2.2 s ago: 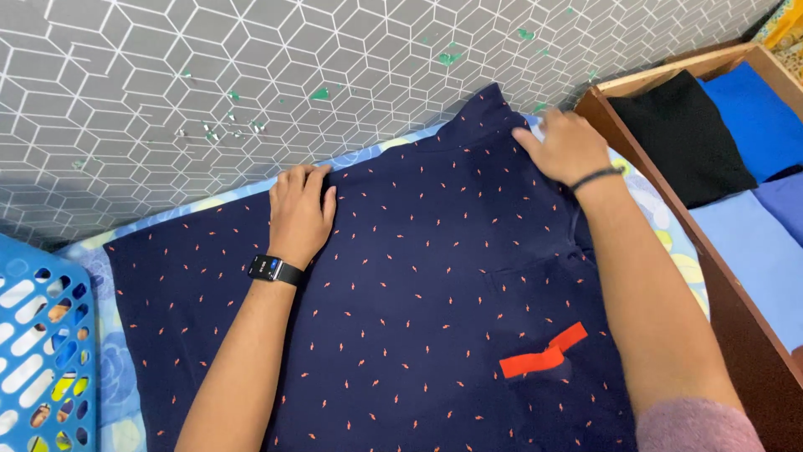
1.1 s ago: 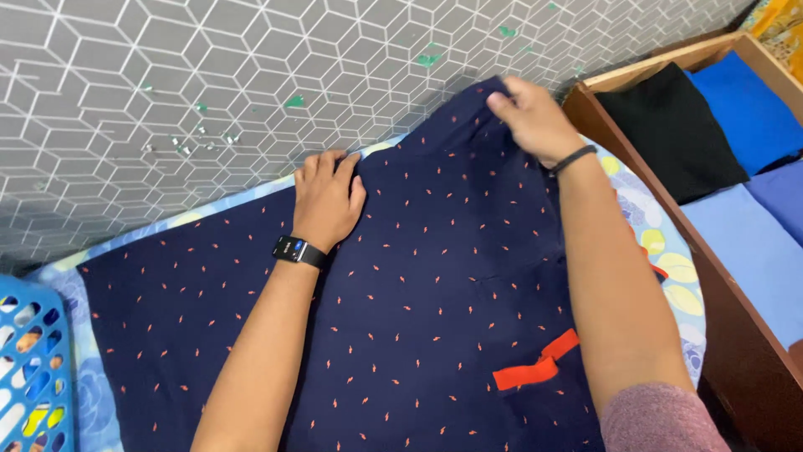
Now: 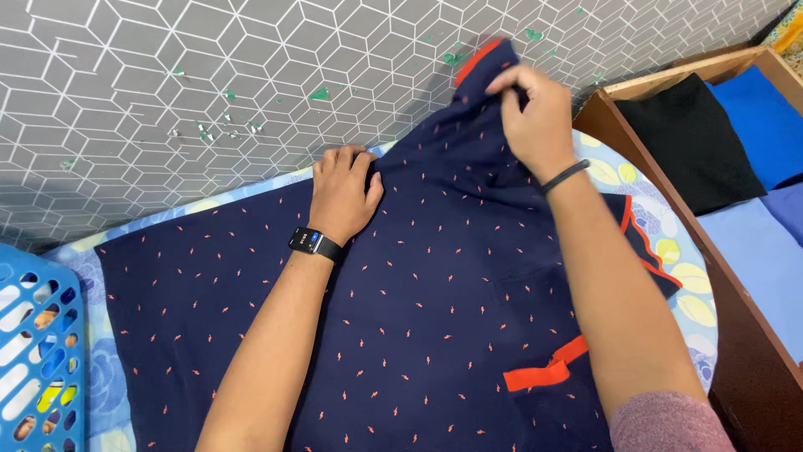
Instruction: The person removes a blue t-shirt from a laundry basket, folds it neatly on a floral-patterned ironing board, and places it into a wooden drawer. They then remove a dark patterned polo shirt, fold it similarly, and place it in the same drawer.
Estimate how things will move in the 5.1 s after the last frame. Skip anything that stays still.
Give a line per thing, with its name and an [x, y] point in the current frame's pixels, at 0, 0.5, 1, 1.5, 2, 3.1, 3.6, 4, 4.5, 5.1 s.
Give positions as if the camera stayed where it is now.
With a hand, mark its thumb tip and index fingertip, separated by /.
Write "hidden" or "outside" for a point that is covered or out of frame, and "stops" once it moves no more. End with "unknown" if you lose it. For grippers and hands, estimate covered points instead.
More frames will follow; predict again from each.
left hand: [378, 176]/[374, 158] [376, 173]/[373, 157] [384, 179]/[399, 164] [395, 183]/[401, 166] [436, 120]/[426, 113] [392, 114]/[392, 94] [363, 179]/[342, 141] [351, 180]/[346, 164] [273, 183]/[263, 181] [144, 201]/[132, 218]
right hand: [504, 97]/[491, 86] [501, 100]/[547, 84] [495, 118]/[512, 82] [477, 134]/[497, 119] [482, 122]/[480, 112] [505, 121]/[511, 115] [507, 138]/[519, 132] [518, 125]/[544, 131] [538, 147]/[558, 151] [539, 155]/[570, 163]

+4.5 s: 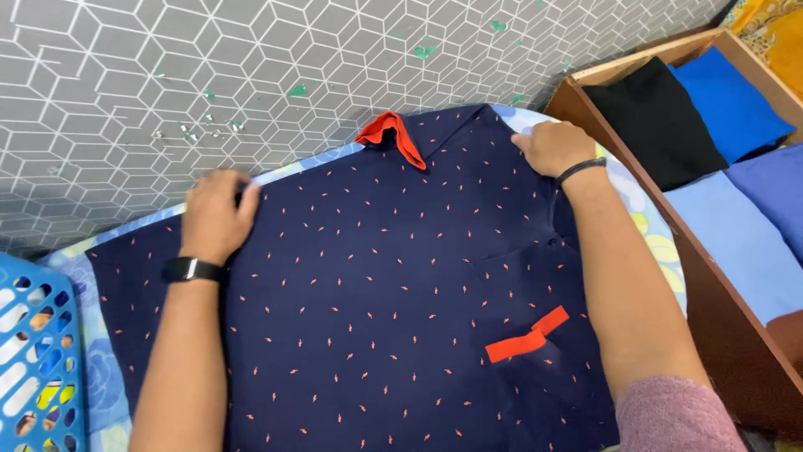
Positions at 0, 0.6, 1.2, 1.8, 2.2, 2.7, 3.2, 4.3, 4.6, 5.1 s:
left hand: [255, 186]/[245, 184] [128, 211]/[116, 228] [161, 236]/[130, 235] [144, 323]/[88, 322] outside outside unknown
right hand: [514, 136]/[534, 139] [516, 143]/[547, 149] [469, 153]/[479, 145] [457, 166]/[456, 129] [458, 164]/[457, 128] [456, 164]/[455, 129] [454, 164]/[455, 131] [478, 150]/[488, 117] [447, 143]/[440, 118] [477, 70]/[478, 77]

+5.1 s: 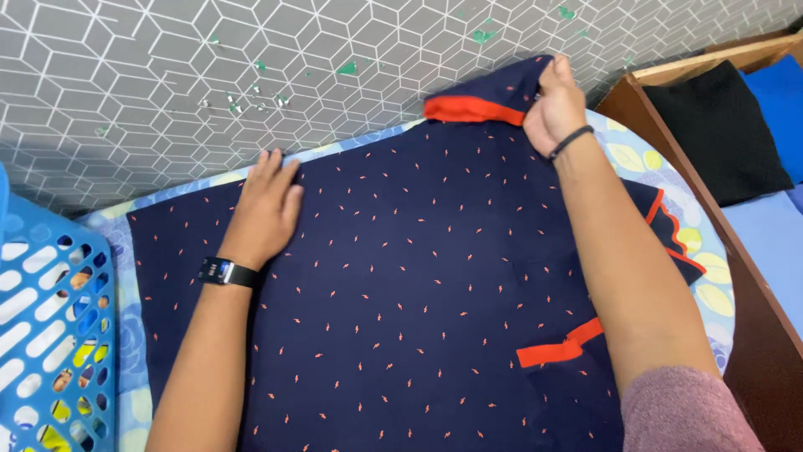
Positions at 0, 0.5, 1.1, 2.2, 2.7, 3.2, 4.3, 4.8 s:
navy patterned polo shirt with orange trim: [401, 289] [397, 308] [404, 337] [410, 320] [422, 318] stops
left hand: [298, 191]/[296, 162] [209, 223]/[213, 203] [182, 321]/[188, 292] [406, 221]/[415, 200] [467, 197]/[474, 180] [464, 196]/[472, 177] [470, 209]/[471, 177] [473, 215]/[469, 182]
right hand: [541, 60]/[543, 67] [568, 93]/[571, 103] [612, 145]/[564, 157] [587, 207]/[616, 179] [604, 224]/[618, 201] [624, 277]/[607, 250] [570, 148]/[585, 148] [584, 135]/[593, 126]

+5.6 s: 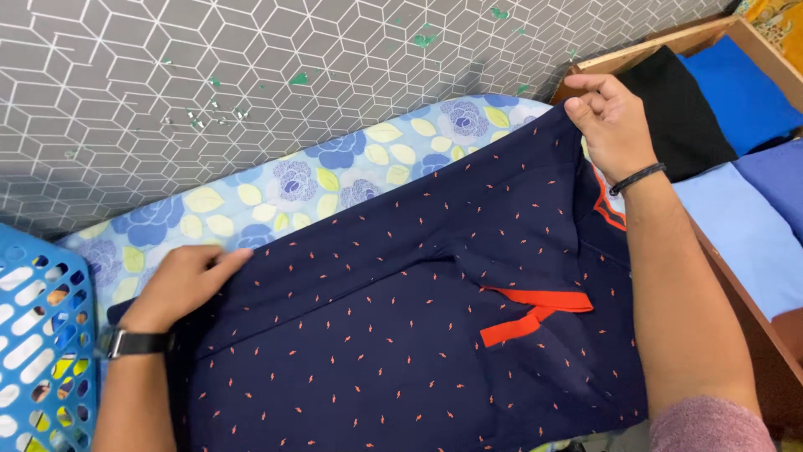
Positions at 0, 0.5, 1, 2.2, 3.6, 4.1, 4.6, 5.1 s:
navy patterned polo shirt with orange trim: [395, 309] [390, 296] [372, 261] [372, 253] [375, 250] [374, 252] [379, 250] [371, 255]
left hand: [249, 252]/[212, 281] [125, 225]/[124, 257] [108, 180]/[107, 209] [285, 202]/[272, 162] [456, 242]/[463, 230] [427, 140]/[433, 127] [394, 173]/[392, 135] [229, 258]/[218, 215]
right hand: [567, 100]/[569, 84] [586, 81]/[584, 73] [538, 74]/[537, 64] [488, 122]/[497, 93] [489, 121]/[498, 92] [460, 129]/[461, 101] [456, 149]/[464, 108] [518, 180]/[537, 166]

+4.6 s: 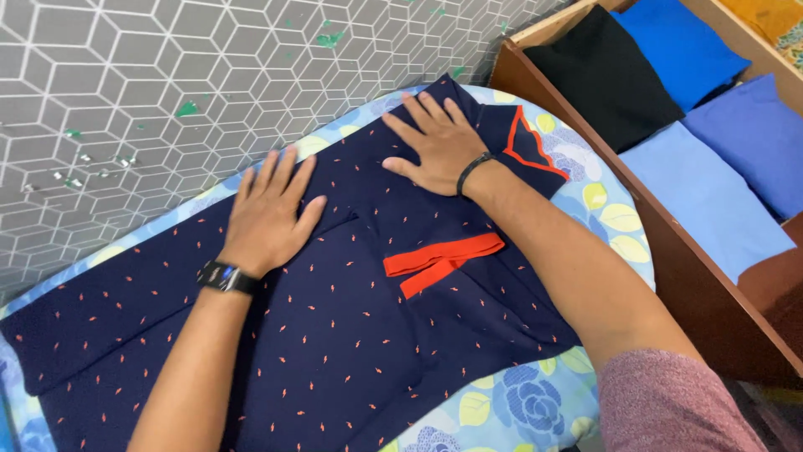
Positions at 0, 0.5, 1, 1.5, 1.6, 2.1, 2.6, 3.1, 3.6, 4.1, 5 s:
navy patterned polo shirt with orange trim: [324, 286] [316, 294] [315, 307] [311, 319] [310, 319] [314, 320] [315, 322] [324, 313] [332, 304] [333, 311] [319, 326]
left hand: [321, 201]/[312, 159] [154, 334]/[131, 287] [80, 368]/[84, 307] [42, 378]/[45, 335] [43, 383]/[54, 357] [32, 397]/[42, 400] [87, 431]/[62, 402] [134, 266]/[123, 279] [51, 270]/[46, 295] [31, 299]/[22, 338] [306, 233]/[304, 204]
right hand: [384, 162]/[385, 116] [454, 183]/[471, 164] [475, 216]/[476, 210] [485, 105]/[493, 97] [492, 127]/[502, 116] [520, 200]/[521, 186] [501, 221]/[502, 211] [455, 103]/[446, 94] [465, 91]/[461, 88] [455, 92]/[457, 88] [347, 214]/[332, 198]

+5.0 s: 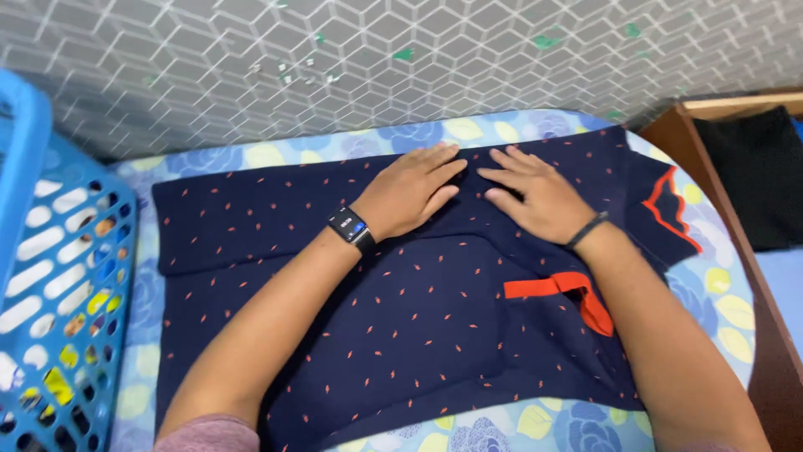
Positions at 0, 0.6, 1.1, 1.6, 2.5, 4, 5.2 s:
navy patterned polo shirt with orange trim: [420, 276] [413, 271] [427, 262] [434, 263] [429, 270] [443, 272] [425, 272]
left hand: [453, 191]/[459, 165] [463, 219]/[475, 187] [535, 241]/[565, 239] [553, 256]/[560, 254] [541, 274]/[571, 264] [548, 289]/[563, 279] [550, 212]/[555, 181]
right hand: [493, 191]/[483, 172] [561, 168]/[582, 133] [567, 170]/[588, 133] [568, 168]/[589, 132] [567, 170]/[588, 133] [622, 304]/[605, 288] [569, 177]/[573, 157]

